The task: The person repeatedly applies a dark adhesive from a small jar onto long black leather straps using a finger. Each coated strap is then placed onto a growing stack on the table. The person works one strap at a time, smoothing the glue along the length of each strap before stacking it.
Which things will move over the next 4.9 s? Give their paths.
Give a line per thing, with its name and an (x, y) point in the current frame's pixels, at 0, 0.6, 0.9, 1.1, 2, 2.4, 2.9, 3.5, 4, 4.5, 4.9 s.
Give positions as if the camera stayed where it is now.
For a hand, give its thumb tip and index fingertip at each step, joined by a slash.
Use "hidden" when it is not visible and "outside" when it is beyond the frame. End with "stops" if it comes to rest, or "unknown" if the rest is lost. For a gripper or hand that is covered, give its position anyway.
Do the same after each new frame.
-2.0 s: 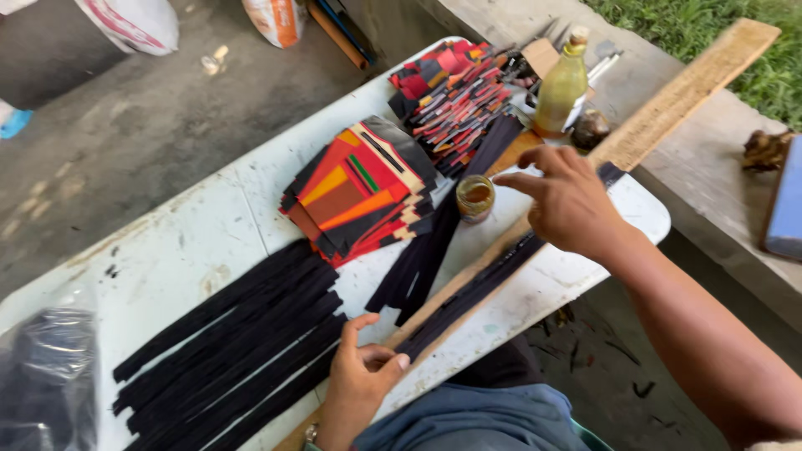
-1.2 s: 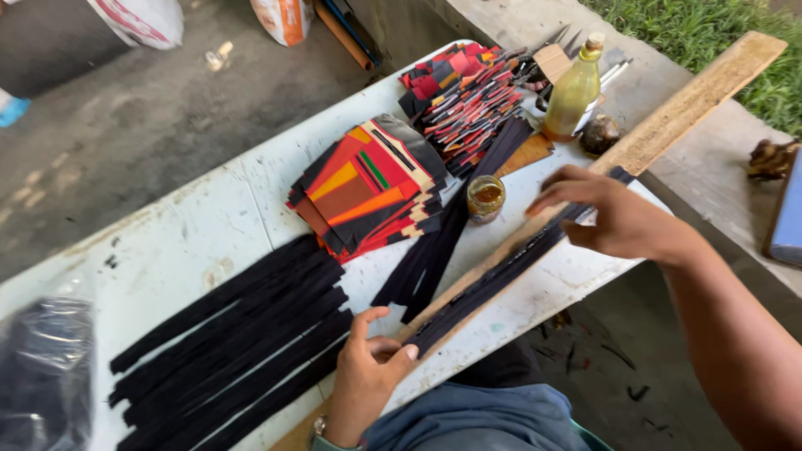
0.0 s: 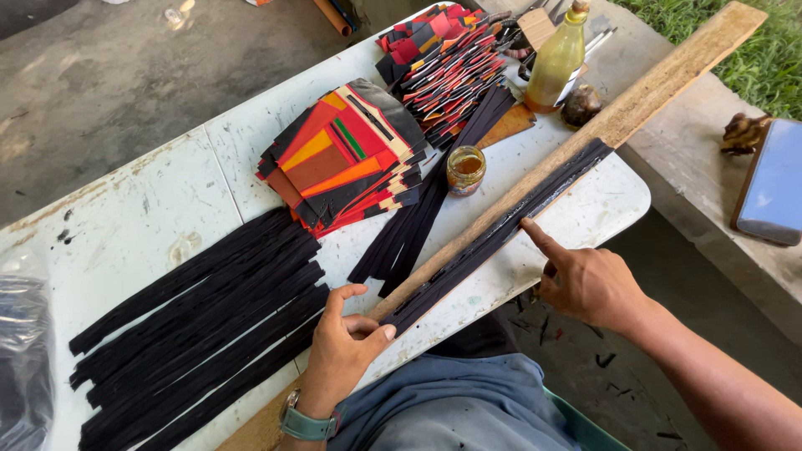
left hand: (390, 330)/(363, 290) (392, 329)/(364, 289) (392, 326)/(365, 287) (389, 321)/(364, 286) (394, 314)/(367, 278) (389, 320)/(361, 283) (391, 322)/(363, 282) (394, 326)/(367, 288) stops
right hand: (542, 282)/(519, 216) (511, 298)/(486, 250) (525, 285)/(498, 244) (518, 220)/(489, 196) (547, 257)/(512, 189) (517, 341)/(484, 257) (482, 351)/(463, 270) (467, 366)/(435, 295) (460, 369)/(424, 321) (493, 327)/(464, 271) (476, 356)/(447, 299)

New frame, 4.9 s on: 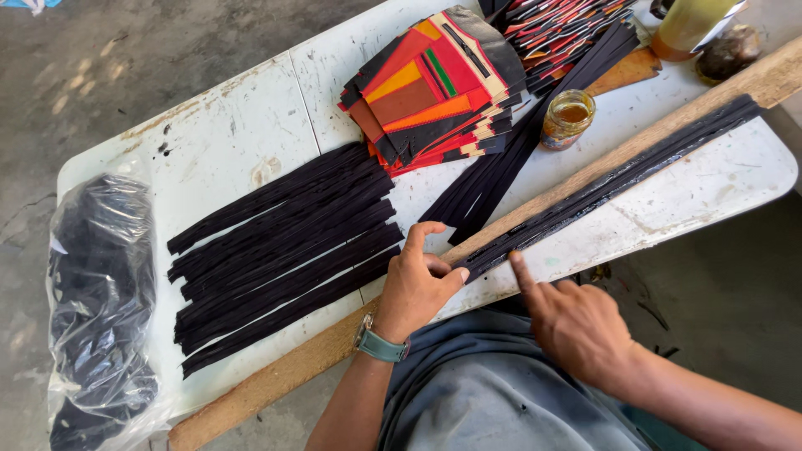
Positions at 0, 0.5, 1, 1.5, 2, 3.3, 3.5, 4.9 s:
long black strap: (603, 189) (604, 189) (599, 189) (583, 197) (576, 200) (562, 201) (560, 200) (591, 179)
left hand: (463, 272)/(440, 227) (463, 272)/(440, 226) (466, 271)/(441, 225) (464, 270)/(439, 227) (460, 271)/(436, 225) (453, 273)/(431, 227) (447, 271)/(425, 231) (468, 271)/(449, 232)
right hand: (537, 314)/(516, 252) (542, 315)/(520, 258) (581, 280)/(565, 216) (645, 238)/(631, 179) (681, 210)/(678, 162) (730, 203)/(741, 109) (713, 202)/(738, 108) (736, 106)/(728, 38)

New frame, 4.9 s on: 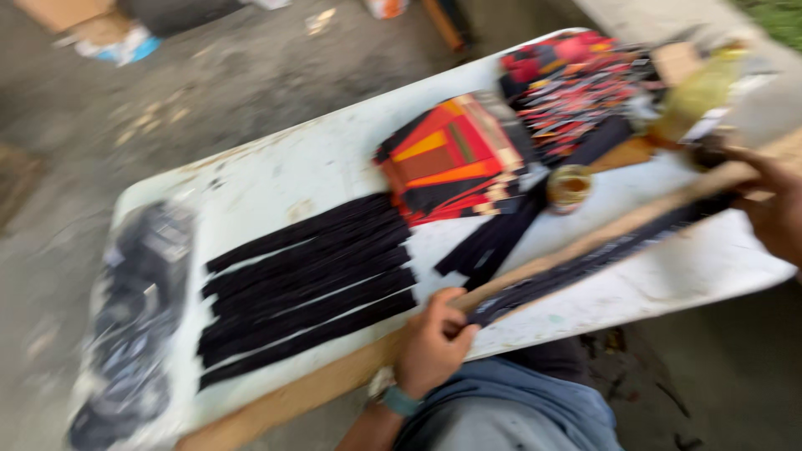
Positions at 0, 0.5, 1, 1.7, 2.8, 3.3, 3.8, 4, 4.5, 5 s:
long black strap: (599, 256) (587, 253) (414, 222) (327, 324) (317, 322) stops
long black strap: hidden hidden hidden hidden (600, 140) (609, 249) (599, 254) (593, 255) (600, 253) (607, 254)
left hand: (474, 329)/(459, 290) (449, 311)/(428, 278) (193, 304)/(141, 276) (188, 377)/(160, 349) (558, 194)/(555, 169) (479, 308)/(475, 303) (480, 308)/(470, 299) (476, 307)/(468, 301) (480, 303)/(473, 297) (473, 300)/(465, 291)

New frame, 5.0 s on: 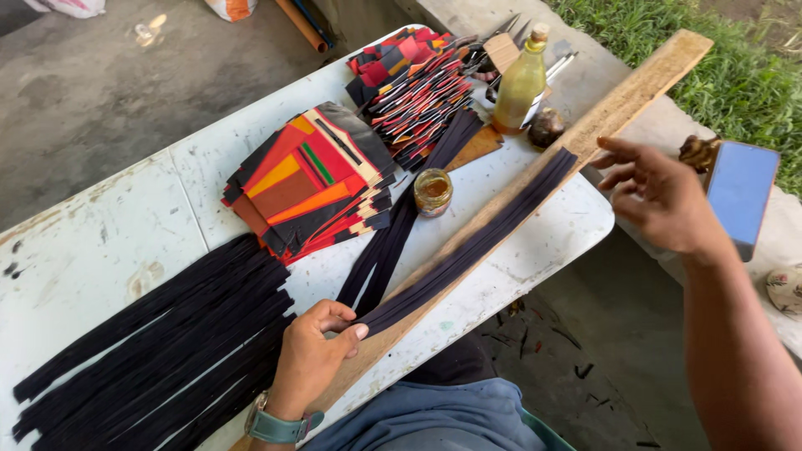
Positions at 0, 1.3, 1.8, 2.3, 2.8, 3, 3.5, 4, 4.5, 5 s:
left hand: (363, 329)/(353, 321) (357, 336)/(338, 321) (357, 334)/(335, 318) (351, 330)/(329, 317) (355, 335)/(334, 319) (359, 342)/(337, 321) (366, 343)/(347, 319) (363, 344)/(345, 315) (364, 346)/(345, 321) (364, 349)/(345, 321)
right hand: (618, 197)/(605, 138) (568, 165)/(592, 107) (575, 240)/(570, 170) (568, 247)/(560, 181) (558, 258)/(541, 197) (555, 241)/(527, 212) (465, 187)/(426, 182) (510, 214)/(470, 203) (567, 294)/(537, 211) (542, 303)/(511, 231)

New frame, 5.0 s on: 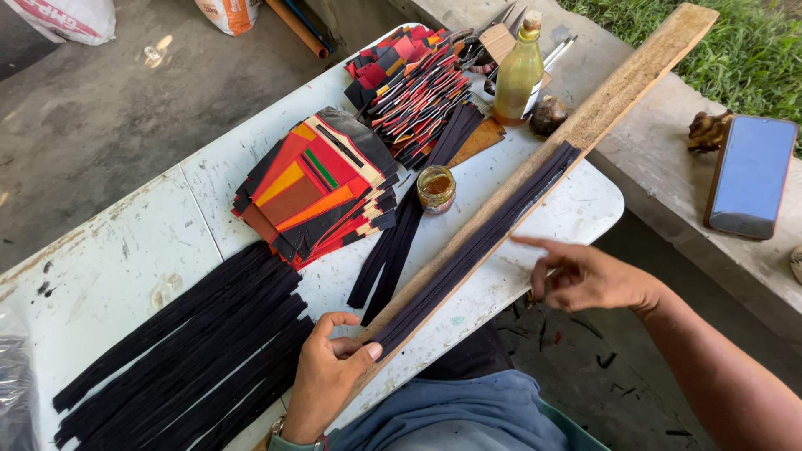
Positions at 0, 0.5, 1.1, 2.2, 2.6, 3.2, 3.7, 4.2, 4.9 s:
right hand: (554, 294)/(519, 222) (530, 310)/(494, 237) (523, 305)/(488, 236) (466, 201)/(455, 177) (454, 203)/(440, 184) (497, 350)/(465, 245) (463, 383)/(441, 293) (456, 369)/(422, 312) (482, 183)/(441, 173)

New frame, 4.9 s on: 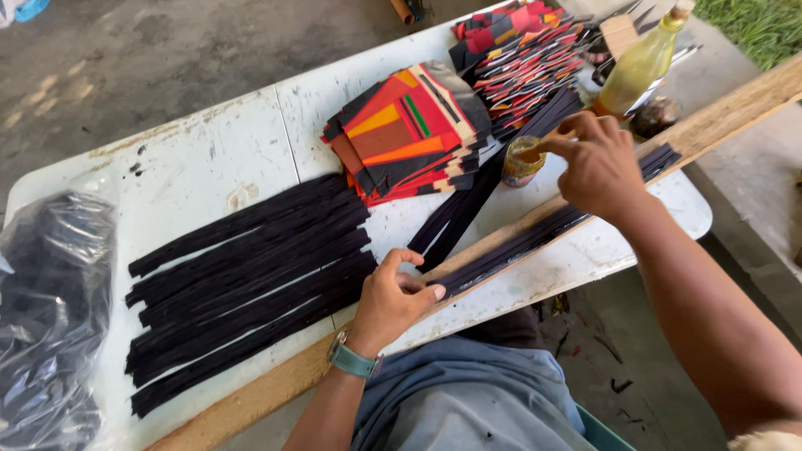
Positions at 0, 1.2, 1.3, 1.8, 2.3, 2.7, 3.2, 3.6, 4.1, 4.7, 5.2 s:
long black strap: (551, 225) (554, 225) (555, 225) (554, 223) (555, 221) (556, 221) (554, 221) (558, 224) (613, 196) (713, 23) (562, 218)
left hand: (439, 291)/(419, 261) (437, 293)/(420, 264) (436, 294)/(419, 264) (437, 292)/(420, 262) (437, 292)/(419, 261) (437, 292)/(419, 261) (436, 293)/(418, 262) (434, 292)/(418, 260) (486, 264)/(481, 225) (640, 144)/(628, 3) (457, 283)/(449, 226)
right hand: (574, 168)/(535, 149) (527, 350)/(508, 256) (519, 350)/(509, 259) (498, 345)/(474, 284) (487, 342)/(460, 295) (500, 331)/(477, 280) (512, 329)/(482, 278) (489, 324)/(456, 275) (496, 267)/(450, 165) (766, 2)/outside (674, 149)/(722, 97)

